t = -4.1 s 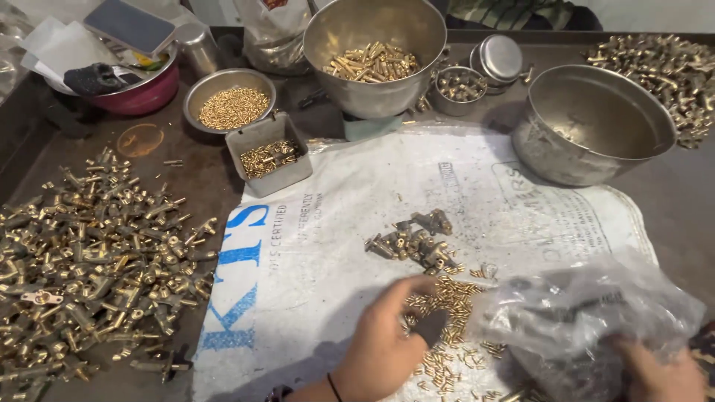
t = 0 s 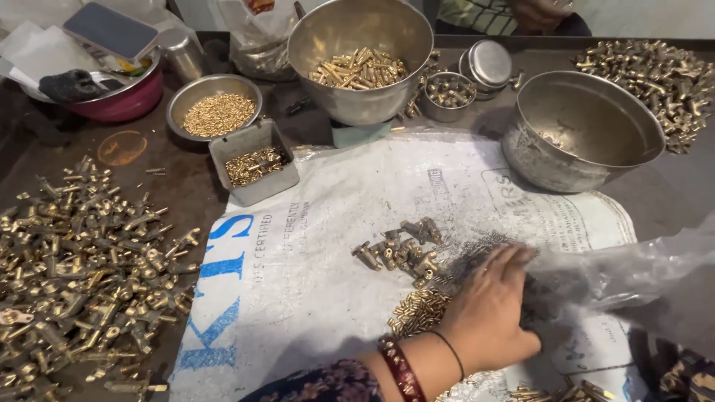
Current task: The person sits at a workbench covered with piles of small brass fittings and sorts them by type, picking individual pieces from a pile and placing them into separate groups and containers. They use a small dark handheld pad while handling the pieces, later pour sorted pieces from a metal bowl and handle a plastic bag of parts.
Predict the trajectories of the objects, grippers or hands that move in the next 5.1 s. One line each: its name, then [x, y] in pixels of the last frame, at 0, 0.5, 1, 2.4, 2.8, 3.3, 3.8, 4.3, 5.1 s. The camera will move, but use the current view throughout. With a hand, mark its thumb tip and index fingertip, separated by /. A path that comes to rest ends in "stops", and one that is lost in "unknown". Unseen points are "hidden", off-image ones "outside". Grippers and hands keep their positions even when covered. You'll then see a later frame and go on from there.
clear plastic bag of springs: hidden [647, 320] [471, 339] [452, 325] [443, 302] [428, 299] [448, 305] [444, 289] [184, 165]
bunch of small steel springs: [478, 255] [496, 267] [514, 280] stops
left hand: [526, 326]/[522, 253] [567, 260]/[578, 246] [503, 255]/[534, 237] [395, 294]/[416, 260] [369, 243]/[389, 195] [374, 231]/[394, 203] [349, 235]/[372, 203] [381, 308]/[399, 230] [143, 114]/[143, 103]

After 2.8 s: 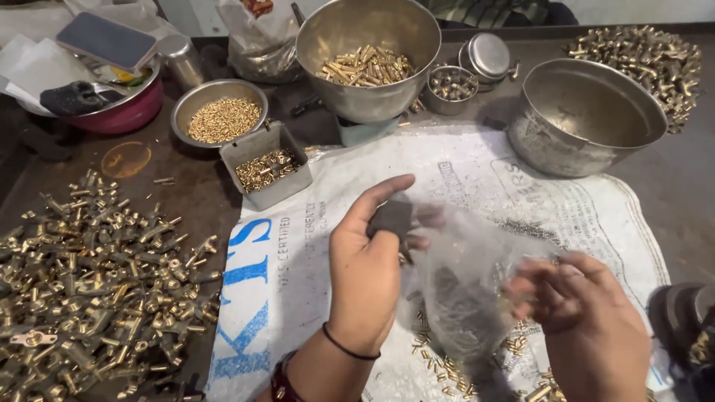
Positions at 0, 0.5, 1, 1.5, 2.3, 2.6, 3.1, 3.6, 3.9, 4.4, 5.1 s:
clear plastic bag of springs: [469, 285] [455, 283] [479, 285] [475, 269] [210, 166] [198, 153] [112, 132] [86, 109] stops
large steel bowl: [368, 58] [368, 58] [368, 58] [368, 58] [368, 58] [368, 58] [368, 58] [368, 58] [368, 58] [368, 58] [375, 43]
left hand: [398, 231]/[415, 183] [404, 218]/[422, 190] [379, 224]/[401, 191] [428, 287]/[439, 211] [177, 114]/[174, 104] [140, 89]/[134, 77] [91, 78]/[84, 69] [386, 235]/[388, 205] [398, 253]/[382, 213] [372, 152]/[342, 122] [313, 57]/[316, 47]
right hand: [570, 276]/[563, 263] [492, 296]/[495, 279] [560, 294]/[528, 285] [576, 246]/[551, 239] outside [401, 385]/[392, 365] [379, 399]/[369, 382] [470, 384]/[467, 384] [513, 333]/[512, 315] [481, 249]/[481, 230] [411, 98]/[434, 54]

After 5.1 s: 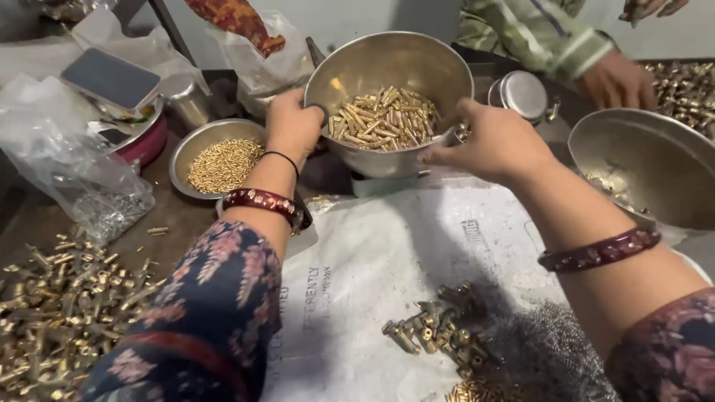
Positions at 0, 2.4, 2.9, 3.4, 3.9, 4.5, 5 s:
large steel bowl: [389, 105] outside outside [446, 380] [237, 168] [184, 135] [184, 135]
bunch of long brass tubes: [383, 119] hidden outside stops
left hand: [320, 110]/[324, 98] [653, 401]/[633, 336] [534, 388]/[544, 348] outside/[393, 345] [199, 247]/[205, 217] [210, 212]/[201, 187] [334, 375]/[352, 335]

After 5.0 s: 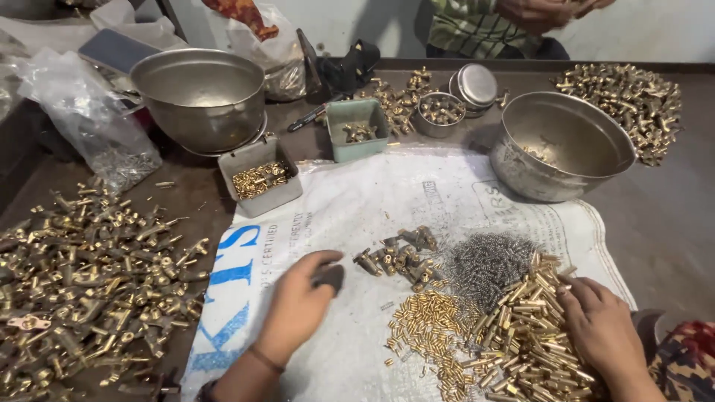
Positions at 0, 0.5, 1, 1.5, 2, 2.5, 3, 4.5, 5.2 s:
dark brass valve body: [366, 264] [356, 272] [346, 297] [378, 325] [359, 302] [378, 333] [378, 336] [377, 352] [385, 343]
left hand: [324, 283]/[338, 255] [341, 289]/[347, 271] [343, 313]/[350, 293] [367, 349]/[377, 321] [352, 321]/[358, 302] [366, 357]/[383, 344] [370, 360]/[385, 353] [371, 377]/[382, 358] [373, 366]/[388, 347]
right hand: [565, 293]/[569, 277] [527, 326]/[540, 299] [398, 316]/[393, 298] [413, 328]/[414, 312] [419, 377]/[401, 352] [412, 349]/[417, 316] [409, 364]/[411, 343] [384, 372]/[378, 356] [443, 330]/[442, 316]

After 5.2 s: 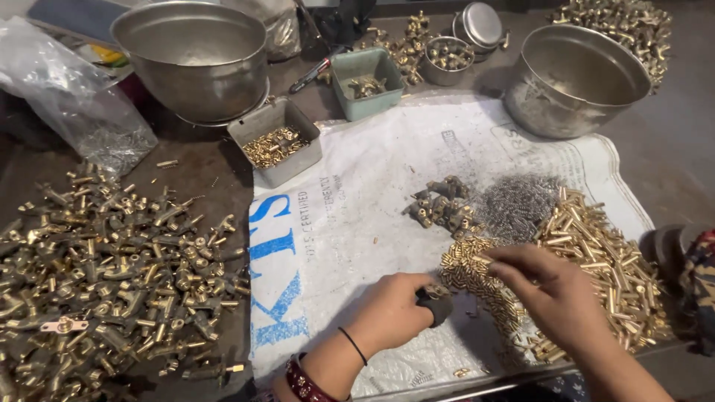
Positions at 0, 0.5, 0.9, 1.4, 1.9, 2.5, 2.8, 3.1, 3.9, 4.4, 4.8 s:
dark brass valve body: [436, 291] [444, 305] [442, 301] [452, 352] [434, 306] [421, 297] [419, 304] [421, 299] hidden hidden hidden
dark brass valve body: hidden hidden hidden hidden hidden hidden hidden hidden [463, 226] [391, 252] [394, 250]
left hand: [431, 313]/[439, 294] [430, 326]/[451, 307] [449, 321]/[457, 315] [471, 332]/[466, 359] [430, 275]/[445, 305] [419, 263]/[429, 297] [421, 269]/[436, 296] [417, 279]/[430, 296] [428, 295]/[441, 285] [406, 267]/[412, 251] [410, 262]/[414, 259]
right hand: [495, 270]/[490, 258] [470, 289]/[467, 288] [458, 297]/[465, 292] [409, 252]/[402, 239] [426, 235]/[423, 227] [441, 304]/[441, 288] [438, 304]/[442, 288] [441, 293]/[445, 288] [449, 238]/[463, 222] [416, 323]/[418, 311] [420, 327]/[411, 305]

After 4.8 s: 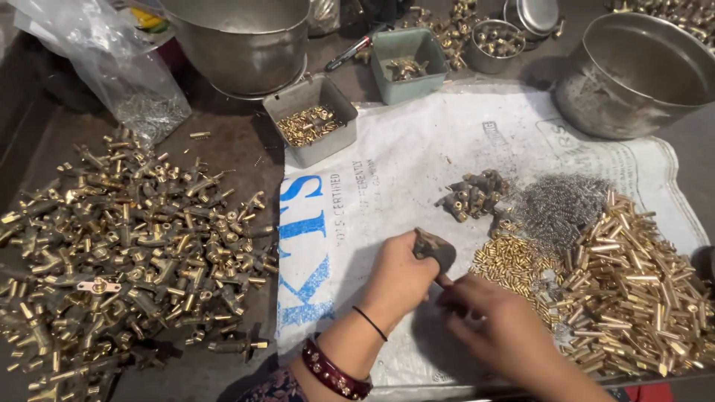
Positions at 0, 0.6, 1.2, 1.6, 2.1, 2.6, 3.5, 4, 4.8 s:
dark brass valve body: [428, 242] [472, 276] [457, 264] [474, 292] [486, 297] [488, 297] [462, 295] [451, 285] [455, 293]
left hand: [444, 256]/[448, 253] [469, 305]/[486, 292] [469, 280]/[479, 267] [466, 312]/[478, 294] [474, 321]/[484, 308] [484, 321]/[487, 311] [469, 272]/[481, 290] [454, 252]/[468, 293] [462, 255]/[470, 294]
right hand: [449, 322]/[440, 299] [491, 279]/[491, 266] [577, 303]/[570, 282] [574, 276]/[565, 257] [516, 287]/[502, 282] [519, 282]/[506, 279] [509, 312]/[503, 296] [498, 296]/[496, 279] [492, 273]/[495, 268]

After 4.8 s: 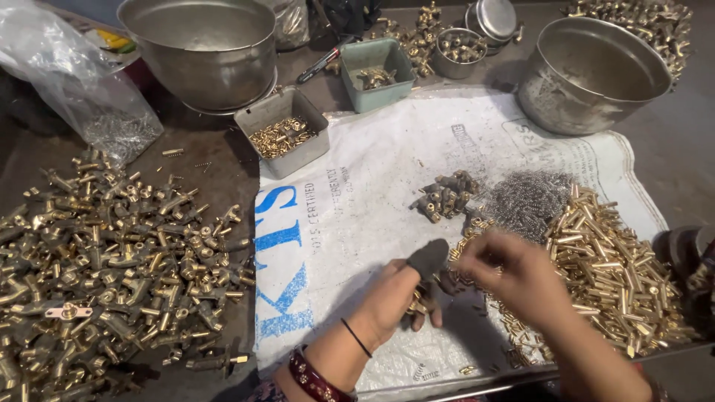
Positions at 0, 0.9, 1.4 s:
left hand: [432, 252]/[442, 290] [436, 300]/[446, 277] [451, 301]/[453, 288]
right hand: [462, 268]/[465, 263] [479, 277]/[474, 259] [492, 280]/[487, 268]

